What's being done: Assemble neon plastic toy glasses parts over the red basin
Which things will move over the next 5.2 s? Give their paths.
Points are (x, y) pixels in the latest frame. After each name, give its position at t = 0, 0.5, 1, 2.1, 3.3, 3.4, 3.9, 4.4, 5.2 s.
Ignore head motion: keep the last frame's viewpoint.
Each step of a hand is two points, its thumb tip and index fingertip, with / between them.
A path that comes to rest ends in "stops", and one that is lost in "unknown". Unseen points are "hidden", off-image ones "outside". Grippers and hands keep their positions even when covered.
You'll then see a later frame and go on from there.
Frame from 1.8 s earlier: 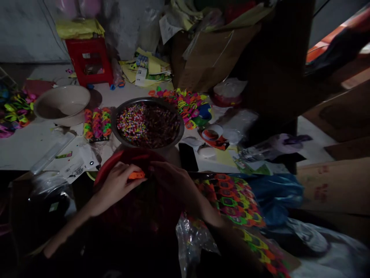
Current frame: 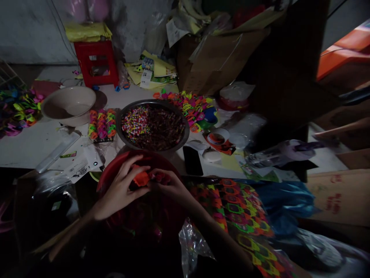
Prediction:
green plastic toy glasses part: hidden hidden hidden hidden hidden (145, 176) (144, 181) (141, 184) (142, 188)
handful of small colorful plastic pins: (161, 178) hidden hidden (202, 139) hidden hidden hidden hidden hidden
left hand: (147, 187)/(150, 170) (139, 178)/(142, 168) (139, 180)/(146, 169) (138, 181)/(137, 173) (145, 185)/(148, 178) (142, 180)/(144, 176) (138, 185)/(142, 179) (146, 186)/(146, 181) (146, 188)/(145, 182)
right hand: (147, 182)/(150, 182) (152, 178)/(146, 170) (153, 181)/(145, 172) (193, 137)/(196, 133) (163, 169)/(163, 167) (160, 171)/(160, 170) (153, 178)/(150, 173) (150, 179)/(149, 169) (155, 187)/(151, 187)

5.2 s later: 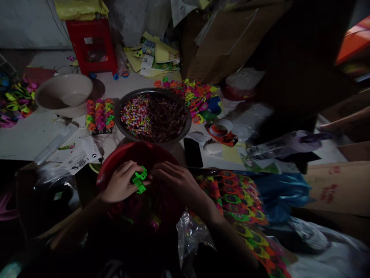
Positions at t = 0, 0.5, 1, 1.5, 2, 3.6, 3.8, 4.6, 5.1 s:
green plastic toy glasses part: (140, 180) (140, 185) (131, 180) (129, 174) (133, 174) (190, 115) (192, 97) (192, 97) hidden
green plastic toy glasses part: hidden hidden hidden hidden hidden hidden hidden (142, 167) (133, 172)
handful of small colorful plastic pins: hidden hidden hidden (187, 139) (147, 171) (223, 141) (222, 144) (177, 161) (149, 172)
left hand: (144, 180)/(143, 174) (140, 182)/(143, 176) (130, 175)/(139, 170) (132, 178)/(132, 174) (139, 179)/(133, 173) (136, 174)/(135, 169) (141, 181)/(141, 173) (144, 172)/(146, 171) (132, 169)/(134, 173)
right hand: (153, 179)/(150, 179) (150, 180)/(148, 179) (162, 174)/(160, 180) (181, 139)/(181, 135) (146, 174)/(141, 168) (206, 142)/(201, 141) (201, 142)/(204, 136) (149, 176)/(144, 164) (148, 174)/(145, 169)

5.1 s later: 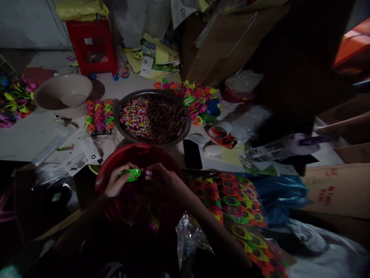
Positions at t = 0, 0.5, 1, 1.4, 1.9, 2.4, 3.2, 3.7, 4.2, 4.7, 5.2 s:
left hand: (131, 172)/(134, 175) (131, 178)/(125, 186) (130, 177)/(125, 185) (132, 175)/(128, 184) (134, 168)/(134, 174) (138, 177)/(137, 171) (149, 174)/(147, 160) (143, 171)/(144, 166) (139, 170)/(141, 164) (140, 169)/(142, 164) (142, 174)/(146, 167)
right hand: (147, 177)/(145, 171) (148, 178)/(140, 174) (148, 178)/(141, 173) (143, 182)/(142, 179) (146, 179)/(147, 182) unknown

